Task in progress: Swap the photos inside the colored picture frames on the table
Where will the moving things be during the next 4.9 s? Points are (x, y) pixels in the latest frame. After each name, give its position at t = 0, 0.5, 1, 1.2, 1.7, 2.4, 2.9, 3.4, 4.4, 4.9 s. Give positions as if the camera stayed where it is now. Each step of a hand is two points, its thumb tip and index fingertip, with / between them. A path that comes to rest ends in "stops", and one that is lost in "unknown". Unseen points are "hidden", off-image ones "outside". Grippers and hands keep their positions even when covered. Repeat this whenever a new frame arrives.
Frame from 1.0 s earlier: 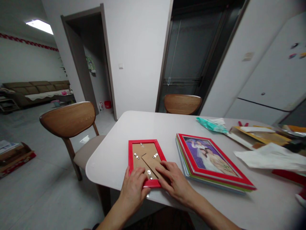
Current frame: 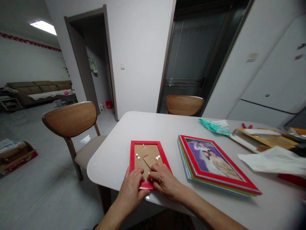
red frame with red-dress couple photo: (149, 164) (149, 164) (150, 164) (149, 164) (149, 163) (149, 164) (147, 150) (197, 147) (178, 141) (154, 133)
brown backing board with stand: (148, 162) (149, 163) (149, 163) (148, 163) (149, 161) (147, 163) (148, 148) hidden hidden hidden
red frame with purple wedding photo: (212, 159) (212, 159) (212, 159) (212, 159) (212, 159) (212, 159) (212, 159) (212, 159) (174, 159) (153, 147)
lime green picture frame: (208, 182) (208, 182) (208, 182) (208, 182) (208, 182) (208, 182) (208, 182) (196, 174) (177, 162) (153, 151)
pale blue picture frame: (207, 185) (207, 185) (207, 185) (207, 185) (207, 185) (207, 185) (207, 185) (195, 177) (176, 164) (153, 153)
left hand: (148, 191)/(147, 182) (146, 191)/(146, 185) (146, 191)/(146, 184) (144, 192)/(145, 185) (144, 191)/(146, 180) (146, 194)/(145, 184) (145, 172)/(143, 173) (191, 158)/(188, 153) (165, 160)/(163, 146) (141, 149)/(138, 139)
right hand: (154, 181)/(150, 183) (160, 159)/(158, 160) (156, 159)/(154, 160) (142, 158)/(141, 159) (139, 158)/(139, 164) (144, 144)/(145, 146) (161, 148)/(157, 148) (215, 143)/(211, 134) (192, 149)/(186, 141) (168, 134)/(166, 130)

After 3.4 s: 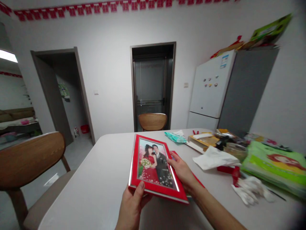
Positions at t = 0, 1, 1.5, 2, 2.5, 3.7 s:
red frame with red-dress couple photo: (154, 165) (146, 161) (124, 158) (110, 174) (110, 174) (117, 175)
red frame with purple wedding photo: (184, 167) (148, 180) (127, 173) (124, 156) stops
lime green picture frame: (164, 192) (148, 183) (126, 177) (126, 173) stops
pale blue picture frame: (164, 195) (148, 186) (126, 180) (111, 189) (111, 189) hidden
left hand: (142, 179)/(144, 174) (136, 185)/(134, 169) (112, 179)/(109, 167) (110, 155)/(100, 129) (100, 153)/(109, 172) (122, 172)/(116, 159)
right hand: (166, 157)/(165, 150) (156, 166)/(152, 159) (136, 156)/(136, 151) (113, 156)/(119, 127) (126, 151)/(125, 169) (130, 186)/(128, 167)

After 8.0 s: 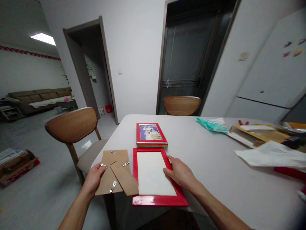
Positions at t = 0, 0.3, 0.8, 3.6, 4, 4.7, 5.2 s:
red frame with red-dress couple photo: (154, 174) (159, 174) (160, 173) stops
white-backed photo sheet: (154, 172) (159, 172) (154, 160) (172, 173) (164, 170) stops
left hand: (109, 168)/(111, 165) (113, 166)/(110, 156) (163, 182)/(169, 164) (149, 178)/(147, 168) (156, 194)/(151, 174) (160, 199)/(155, 174) (161, 191)/(159, 178)
right hand: (167, 166)/(167, 157) (172, 166)/(169, 156) (171, 162)/(168, 151) (176, 163)/(166, 156) (172, 160)/(165, 156) (171, 164)/(171, 157) (169, 165)/(169, 166)

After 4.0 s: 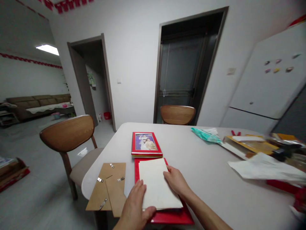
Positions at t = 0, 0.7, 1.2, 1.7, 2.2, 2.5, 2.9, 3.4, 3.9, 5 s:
brown backing board with stand: (109, 186) (109, 186) (109, 186) (109, 186) (111, 181) (129, 181) (155, 185) (151, 184) stops
left hand: (149, 209)/(145, 187) (153, 215)/(149, 187) (154, 206)/(153, 192) (139, 208)/(142, 191) (97, 202)/(99, 191) (119, 207)/(118, 191) (148, 212)/(149, 198) outside/(149, 207) (154, 228)/(147, 211) (150, 228)/(148, 210)
right hand: (166, 172)/(160, 168) (165, 176)/(166, 168) (163, 177)/(164, 178) (158, 191)/(156, 183) (108, 208)/(113, 187) (139, 199)/(133, 183) (171, 203)/(162, 191) (159, 201)/(154, 195) (157, 208)/(151, 211) (147, 179)/(145, 181)

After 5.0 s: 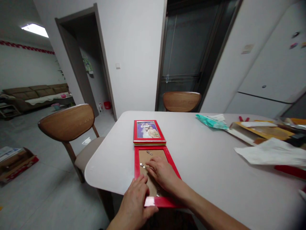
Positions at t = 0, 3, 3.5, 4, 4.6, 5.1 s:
red frame with red-dress couple photo: (155, 173) (135, 168) (140, 176) (201, 176) (202, 161) (202, 161)
red frame with purple wedding photo: (148, 130) (148, 130) (148, 130) (148, 130) (148, 130) (150, 138)
right hand: (150, 167)/(148, 169) (136, 189)/(131, 173) (159, 179)/(153, 167) (223, 182)/(216, 176) (163, 137)/(166, 136) (165, 138)/(166, 137)

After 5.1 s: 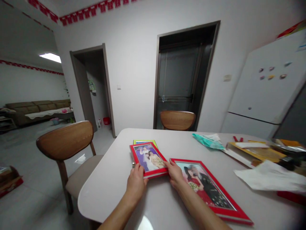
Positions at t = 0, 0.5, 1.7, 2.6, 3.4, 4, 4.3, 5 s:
red frame with purple wedding photo: (150, 158) (148, 184) (148, 200) (147, 201) (149, 201) (148, 200) (151, 206) (153, 203)
brown backing board with stand: hidden hidden (148, 200) (146, 200) (148, 198) (148, 196) (150, 194) (110, 197)
left hand: (145, 179)/(146, 170) (143, 184)/(143, 170) (130, 209)/(129, 189) (130, 210)/(129, 191) (131, 209)/(131, 191) (132, 208)/(131, 190) (136, 204)/(131, 186) (98, 196)/(98, 188)
right hand: (164, 159)/(165, 158) (161, 207)/(156, 183) (162, 193)/(158, 192) (134, 185)/(135, 188) (152, 215)/(144, 206) (154, 209)/(148, 196) (155, 202)/(149, 188) (169, 192)/(166, 178)

